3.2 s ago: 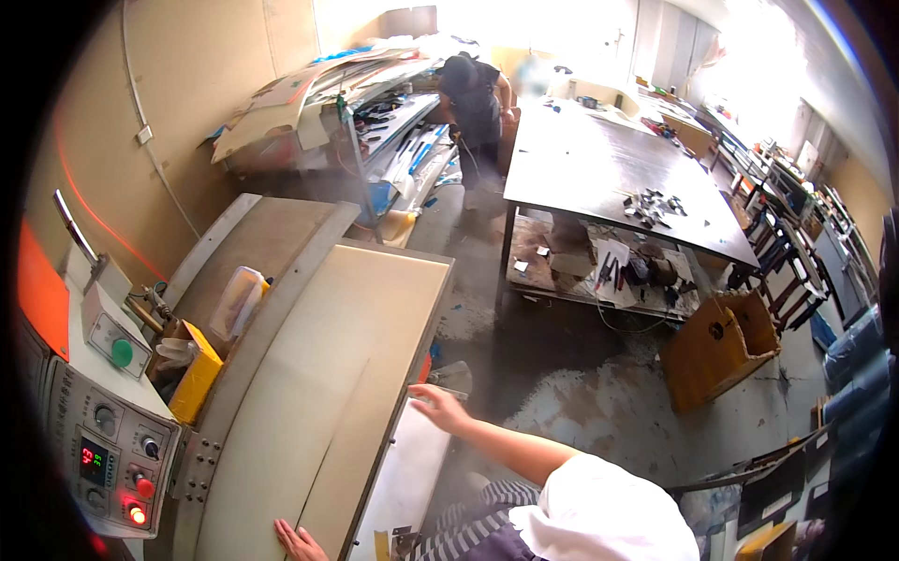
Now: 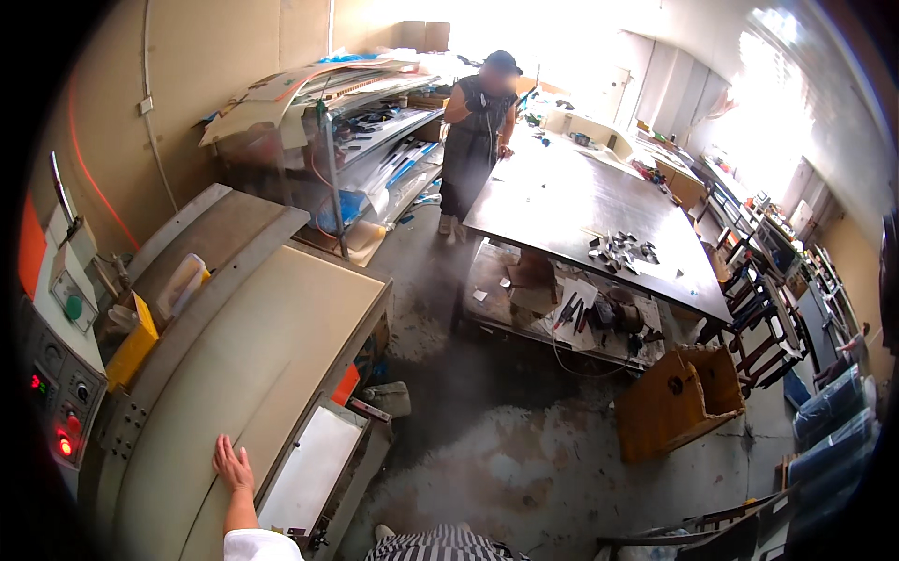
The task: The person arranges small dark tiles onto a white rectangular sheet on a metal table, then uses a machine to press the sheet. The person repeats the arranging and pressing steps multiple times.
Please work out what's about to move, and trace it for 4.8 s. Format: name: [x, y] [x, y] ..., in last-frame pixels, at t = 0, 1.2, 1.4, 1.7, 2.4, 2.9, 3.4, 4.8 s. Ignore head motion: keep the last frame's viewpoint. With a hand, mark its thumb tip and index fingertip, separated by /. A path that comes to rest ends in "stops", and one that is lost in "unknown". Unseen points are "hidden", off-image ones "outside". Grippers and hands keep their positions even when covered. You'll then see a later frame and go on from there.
thin long black strip: [232, 449] [232, 449] [232, 449] [258, 408] [618, 142] [606, 178] [677, 204] [665, 232]
left hand: [240, 452]/[224, 437] [208, 494]/[201, 486] [214, 504]/[209, 499] [241, 436]/[241, 436] [664, 154]/[659, 155] [636, 186]/[632, 172] [644, 297]/[651, 295] [655, 284]/[660, 283]

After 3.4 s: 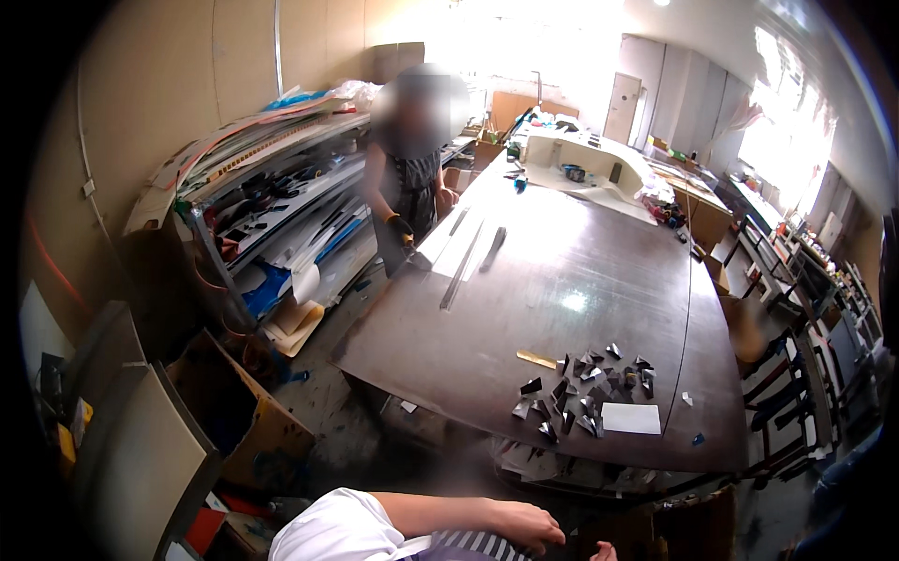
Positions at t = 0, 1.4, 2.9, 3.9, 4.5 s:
thin long black strip: [684, 344] [662, 360] [661, 369] hidden hidden
left hand: [538, 552]/[563, 540] [608, 481]/[623, 472] [611, 477]/[635, 460] [626, 470]/[643, 453] outside
right hand: [607, 546]/[598, 542] [653, 474]/[647, 478] [722, 531]/[725, 531] outside outside

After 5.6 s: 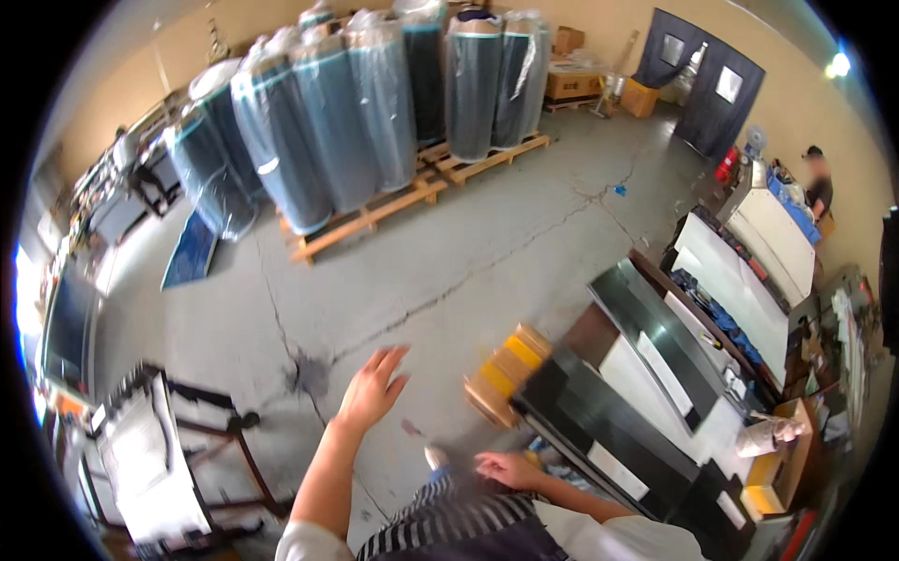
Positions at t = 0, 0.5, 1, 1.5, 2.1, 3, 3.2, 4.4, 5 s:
left hand: [400, 383]/[398, 353] [292, 321]/[292, 309] [367, 212]/[367, 208] [465, 134]/[468, 134] [486, 119]/[480, 120] [573, 100]/[569, 101] [580, 97]/[575, 99] [651, 94]/[649, 94] [657, 92]/[657, 93]
right hand: [478, 472]/[474, 460] [430, 341]/[433, 346] [488, 275]/[490, 282] [532, 233]/[529, 242] [599, 150]/[597, 154] [647, 131]/[646, 134] [655, 120]/[654, 123] [682, 115]/[684, 118] [663, 70]/[668, 76]

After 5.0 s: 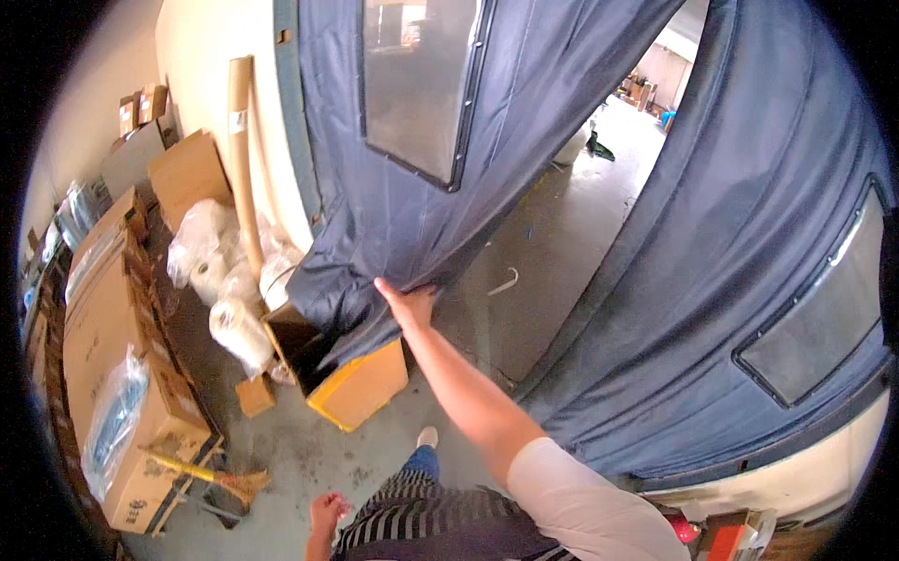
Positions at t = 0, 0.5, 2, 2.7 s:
blue-gray curtain panel with window: [421, 196] [465, 198] [518, 113] [497, 191]
left hand: [340, 494]/[342, 491] [349, 317]/[367, 312] [551, 333]/[554, 330] [589, 347]/[590, 344]
right hand: [381, 282]/[437, 285] [621, 152]/[618, 147] [509, 375]/[511, 376] [491, 535]/[486, 536]

